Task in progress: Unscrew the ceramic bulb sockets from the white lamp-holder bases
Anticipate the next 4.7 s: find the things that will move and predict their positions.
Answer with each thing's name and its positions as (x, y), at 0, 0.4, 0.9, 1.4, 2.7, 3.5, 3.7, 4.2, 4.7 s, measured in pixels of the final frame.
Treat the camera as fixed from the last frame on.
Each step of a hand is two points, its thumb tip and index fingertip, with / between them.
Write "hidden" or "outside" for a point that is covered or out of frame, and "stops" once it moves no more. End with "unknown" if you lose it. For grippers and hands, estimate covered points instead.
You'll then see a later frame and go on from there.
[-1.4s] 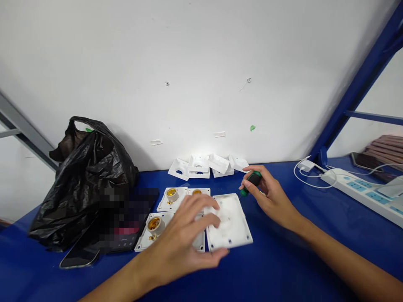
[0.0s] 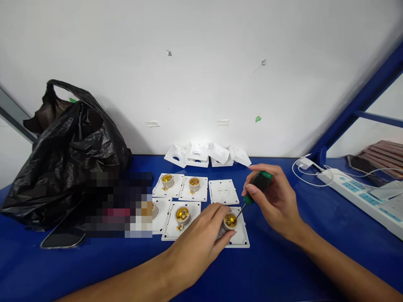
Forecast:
green and black screwdriver: (253, 191) (250, 197) (252, 196) (250, 200) (241, 194) (243, 195) stops
left hand: (232, 231)/(236, 219) (232, 232)/(236, 217) (233, 234)/(235, 219) (234, 235)/(235, 220) (234, 234)/(235, 219) (233, 234)/(236, 222) (234, 236)/(237, 223) (235, 240)/(238, 227) (235, 240)/(238, 227)
right hand: (246, 187)/(249, 170) (237, 194)/(244, 175) (243, 187)/(248, 174) (242, 190)/(240, 178) (250, 190)/(239, 172) (256, 187)/(245, 180) (258, 185)/(246, 180) (256, 192)/(246, 182) (257, 188)/(244, 177)

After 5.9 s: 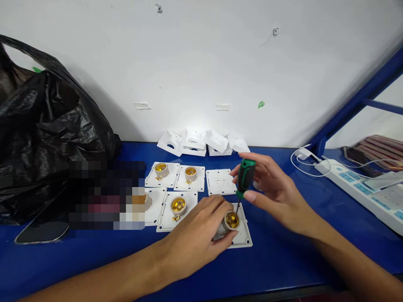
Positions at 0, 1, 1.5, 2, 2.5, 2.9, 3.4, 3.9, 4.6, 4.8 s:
green and black screwdriver: (243, 183) (244, 188) (243, 191) (244, 191) (243, 191) (243, 197) (247, 203) (245, 199) (244, 194) (246, 193)
right hand: (244, 190)/(241, 158) (238, 199)/(246, 166) (240, 205)/(244, 171) (239, 204)/(243, 171) (238, 206)/(241, 173) (237, 215)/(243, 180) (254, 212)/(242, 188) (253, 207)/(239, 181) (253, 198)/(243, 172) (255, 199)/(244, 174)

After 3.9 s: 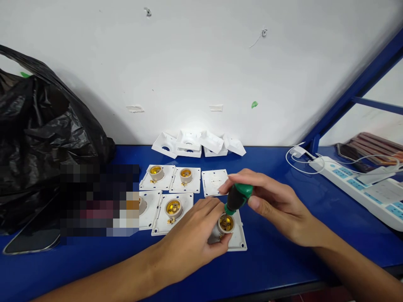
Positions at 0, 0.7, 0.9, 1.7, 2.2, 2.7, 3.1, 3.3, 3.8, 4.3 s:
green and black screwdriver: (235, 200) (234, 195) (236, 194) (240, 196) (241, 194) (239, 191) (242, 193) (248, 178) (269, 148) (267, 148)
white square lamp-holder base: (229, 230) (229, 230) (229, 230) (230, 229) (231, 229) (232, 230) (233, 232) (232, 238) stops
ceramic bulb socket with brass insert: (225, 224) (225, 224) (225, 224) (227, 224) (227, 223) (227, 224) (227, 223) (226, 221) (248, 190) (275, 202)
left hand: (226, 231)/(230, 223) (226, 232)/(232, 219) (226, 232)/(231, 219) (228, 233)/(233, 215) (230, 234)/(233, 216) (231, 234)/(233, 217) (233, 233)/(232, 216) (233, 232)/(233, 215) (235, 204)/(257, 201) (264, 208)/(267, 192)
right hand: (244, 208)/(228, 182) (244, 198)/(232, 173) (245, 199)/(233, 175) (251, 200)/(240, 179) (251, 197)/(237, 171) (249, 190)/(236, 168) (250, 194)/(237, 168) (257, 167)/(247, 148) (280, 131)/(278, 125) (278, 132)/(274, 126)

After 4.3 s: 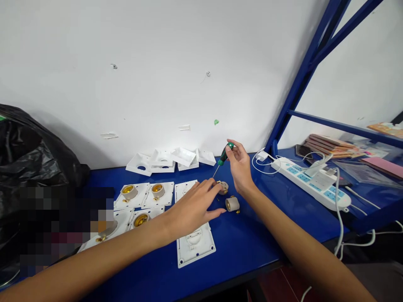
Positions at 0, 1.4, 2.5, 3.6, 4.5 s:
green and black screwdriver: (222, 159) (223, 157) (222, 158) (223, 165) (199, 181)
white square lamp-holder base: (195, 242) (195, 242) (195, 242) (193, 236) (184, 220)
ceramic bulb socket with brass insert: (232, 204) (221, 198) (224, 201) stops
left hand: (224, 211)/(225, 196) (221, 207)/(225, 189) (222, 210)/(223, 204) (194, 258)/(195, 251) (155, 220)/(156, 212)
right hand: (226, 146)/(227, 141) (227, 146)/(227, 141) (225, 147)/(225, 142) (223, 151)/(221, 147) (199, 178)/(200, 167)

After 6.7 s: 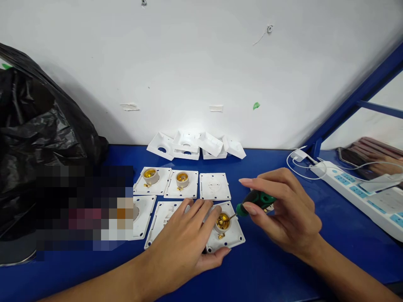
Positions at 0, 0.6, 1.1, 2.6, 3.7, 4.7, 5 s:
green and black screwdriver: (251, 204) (245, 196) (243, 197) (239, 199) (243, 199) (243, 205) (246, 208)
left hand: (225, 246)/(222, 213) (225, 245)/(222, 213) (225, 246)/(222, 213) (225, 246)/(221, 215) (226, 245)/(222, 217) (224, 253)/(223, 222) (225, 258)/(223, 226)
right hand: (244, 201)/(241, 182) (241, 204)/(243, 169) (238, 203)/(236, 173) (249, 202)/(237, 184) (256, 203)/(258, 194) (247, 210)/(239, 191) (253, 214)/(245, 199)

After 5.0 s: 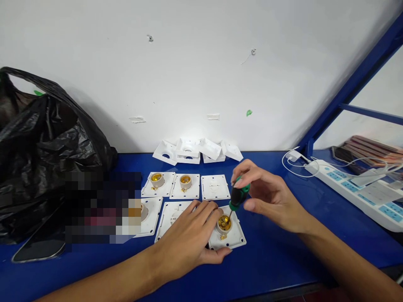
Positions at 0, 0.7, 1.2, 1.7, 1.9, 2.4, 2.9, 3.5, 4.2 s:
green and black screwdriver: (237, 196) (235, 196) (236, 196) (235, 201) (234, 203) (236, 197) (233, 198) (235, 198) (230, 200)
right hand: (243, 201)/(236, 188) (241, 200)/(241, 185) (237, 199)/(239, 183) (230, 206)/(230, 188) (234, 211)/(222, 192) (227, 203)/(229, 180) (231, 212)/(231, 179) (231, 207)/(235, 183) (230, 211)/(228, 185)

